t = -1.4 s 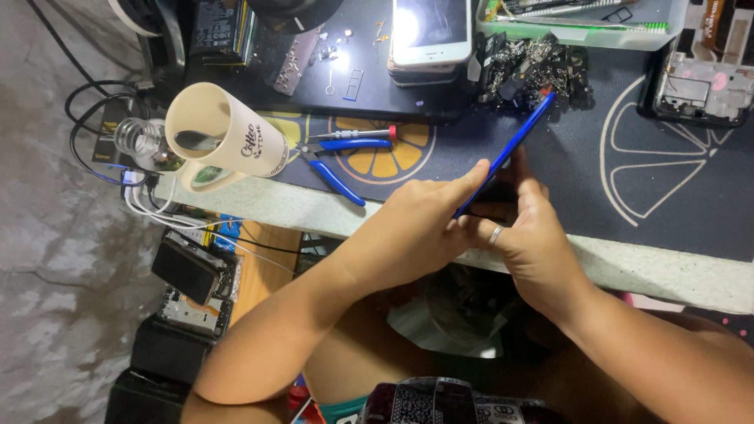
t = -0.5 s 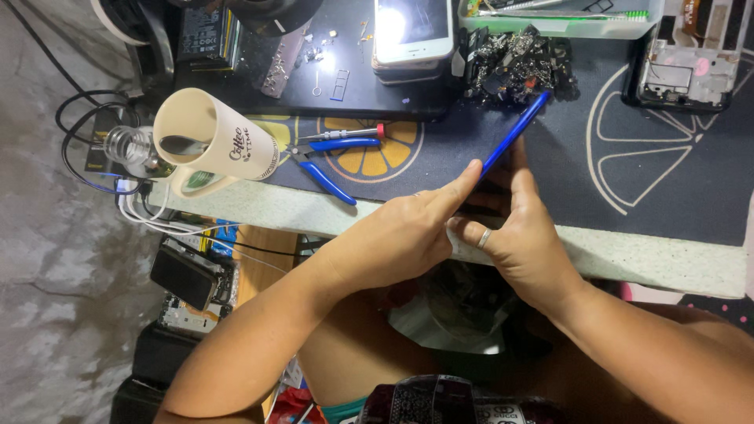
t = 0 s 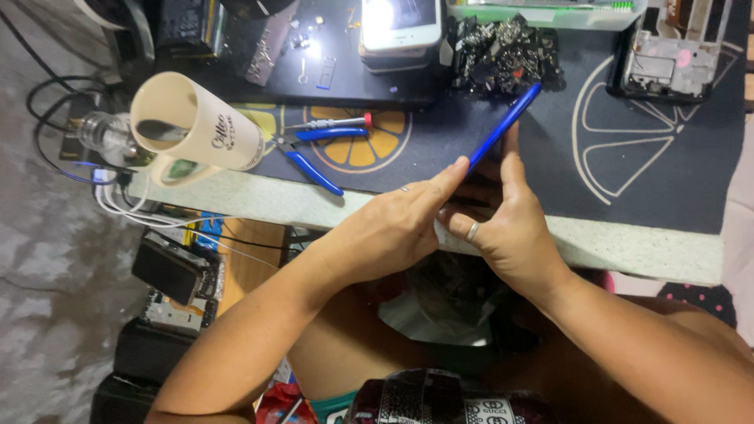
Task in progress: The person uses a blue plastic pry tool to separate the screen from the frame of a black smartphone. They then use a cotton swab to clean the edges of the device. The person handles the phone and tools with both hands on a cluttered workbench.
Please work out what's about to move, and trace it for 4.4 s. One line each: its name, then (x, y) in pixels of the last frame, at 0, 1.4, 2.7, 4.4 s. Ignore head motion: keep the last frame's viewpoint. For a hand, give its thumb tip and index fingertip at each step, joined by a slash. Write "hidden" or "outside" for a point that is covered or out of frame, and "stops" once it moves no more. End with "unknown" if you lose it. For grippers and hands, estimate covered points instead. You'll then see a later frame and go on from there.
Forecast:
blue smartphone: (495, 137) (494, 154) (551, 124) (502, 142)
left hand: (429, 225)/(461, 155) (443, 229)/(461, 180) outside outside
right hand: (443, 216)/(513, 115) (464, 232)/(515, 120) (530, 162)/(627, 53) (490, 173)/(568, 80)

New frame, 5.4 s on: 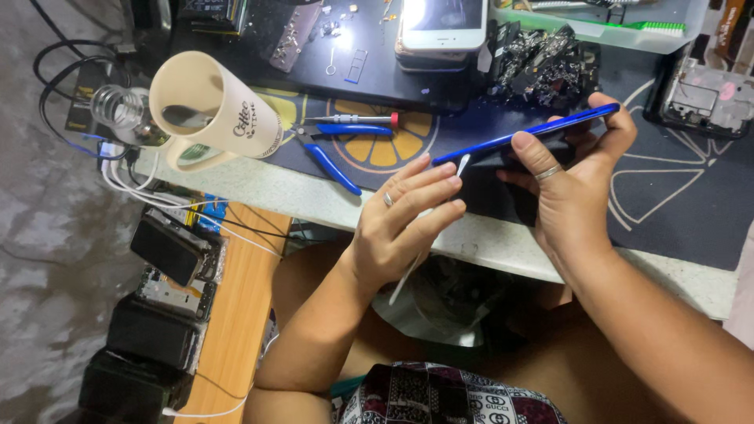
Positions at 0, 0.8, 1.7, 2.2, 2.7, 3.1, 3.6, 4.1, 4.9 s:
blue smartphone: (523, 135) (524, 144) (476, 162) (474, 164) (474, 166) (474, 166) (469, 162) (467, 158) (458, 167)
thin metal pry tool: (426, 232) (431, 229) (376, 224) (394, 231) (399, 224) (413, 229) (432, 245) (425, 226) (382, 227)
left hand: (446, 209)/(460, 200) (459, 201)/(468, 183) (434, 178)/(433, 165) (442, 191)/(435, 184) (449, 188)/(444, 180) (449, 187)/(448, 177) (453, 191)/(456, 179) (449, 184)/(456, 171) (430, 185)/(423, 179)
right hand: (521, 143)/(593, 105) (542, 136)/(582, 129) (488, 163)/(492, 155) (489, 161)/(495, 157) (487, 165)/(490, 160) (486, 165)/(490, 160) (479, 162)/(492, 161) (474, 160)/(487, 158) (470, 166)/(489, 166)

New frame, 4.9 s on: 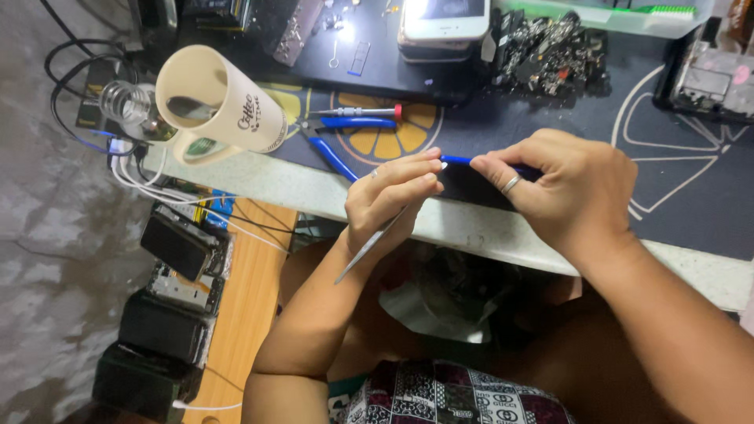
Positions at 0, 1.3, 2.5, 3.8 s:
blue smartphone: (465, 163) (464, 161) (454, 160) (450, 162)
thin metal pry tool: (389, 224) (419, 240) (399, 225) (424, 247)
left hand: (437, 181)/(430, 175) (448, 180)/(443, 170) (432, 191)/(427, 185) (439, 193)/(445, 186)
right hand: (478, 162)/(497, 162) (474, 163)/(502, 165) (463, 154)/(466, 155) (455, 154)/(473, 161)

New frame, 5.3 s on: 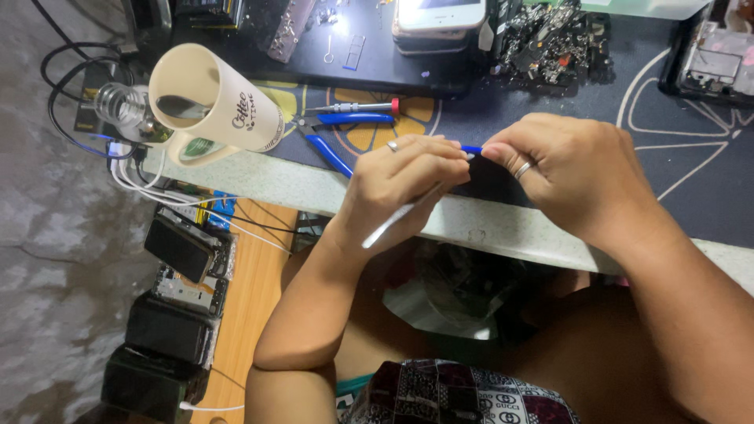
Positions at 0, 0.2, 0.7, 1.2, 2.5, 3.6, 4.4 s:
blue smartphone: (476, 151) (478, 151) (489, 154) (484, 154) (484, 166) (461, 146) (463, 139)
thin metal pry tool: (416, 201) (421, 223) (449, 239) (429, 236) (364, 185) (381, 179) (434, 226)
left hand: (456, 177)/(458, 168) (460, 183)/(467, 173) (466, 192)/(473, 183) (447, 186)/(453, 182) (392, 173)/(411, 165) (418, 166)/(422, 156) (449, 186)/(442, 174)
right hand: (491, 151)/(497, 148) (491, 152)/(496, 149) (497, 163)/(497, 149) (498, 164)/(500, 149) (500, 182)/(505, 169) (479, 152)/(480, 145) (478, 148)/(483, 147)

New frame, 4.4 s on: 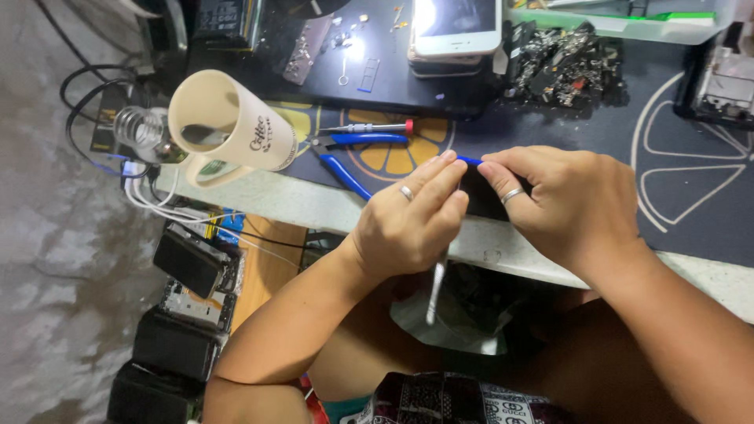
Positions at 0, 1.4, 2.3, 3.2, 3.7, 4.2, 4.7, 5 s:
blue smartphone: (472, 163) (468, 196) (474, 154) (462, 144) (458, 142) (447, 154) stops
thin metal pry tool: (445, 247) (378, 195) (373, 182) (455, 222) (398, 205) (405, 215) (398, 224) (418, 238)
left hand: (459, 208)/(453, 197) (409, 157)/(398, 152) (429, 167)/(427, 157) (452, 173)/(450, 164) (436, 166)/(436, 161) (429, 184)/(429, 175) (427, 177)/(431, 172) (436, 179)/(440, 175)
right hand: (487, 171)/(492, 169) (478, 227)/(475, 180) (491, 153)/(490, 154) (470, 150)/(498, 164) (467, 156)/(457, 144) (451, 159)/(457, 161) stops

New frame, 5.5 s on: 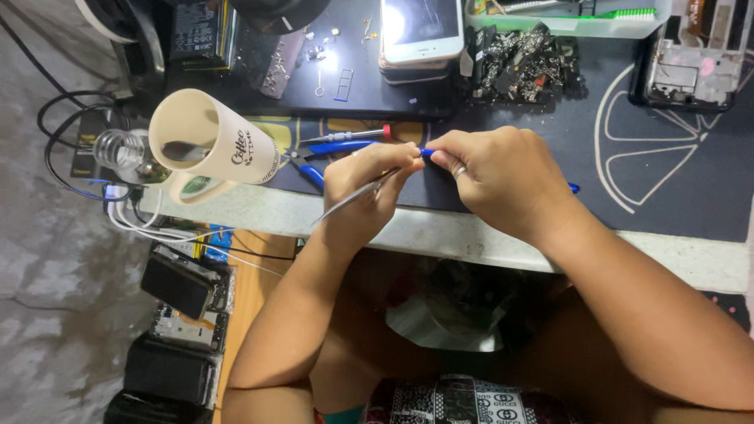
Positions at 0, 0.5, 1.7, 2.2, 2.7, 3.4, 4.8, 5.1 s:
blue smartphone: (429, 154) (433, 153) (456, 148) (453, 150) (451, 148) (452, 153) (445, 152) (446, 155)
thin metal pry tool: (365, 191) (354, 215) (422, 224) (418, 221) (395, 204) (417, 224) (412, 225) (403, 227)
left hand: (420, 165)/(411, 156) (405, 189)/(407, 171) (434, 194)/(438, 180) (433, 188)/(436, 178) (431, 177)/(426, 176) (426, 187)/(430, 182) (430, 188)/(428, 182) (426, 188)/(416, 189)
right hand: (440, 156)/(433, 152) (442, 152)/(446, 143) (472, 152)/(459, 141) (470, 153)/(458, 143) (460, 156)/(454, 142) (461, 156)/(459, 146) (454, 158)/(457, 150) (455, 160)/(458, 150)

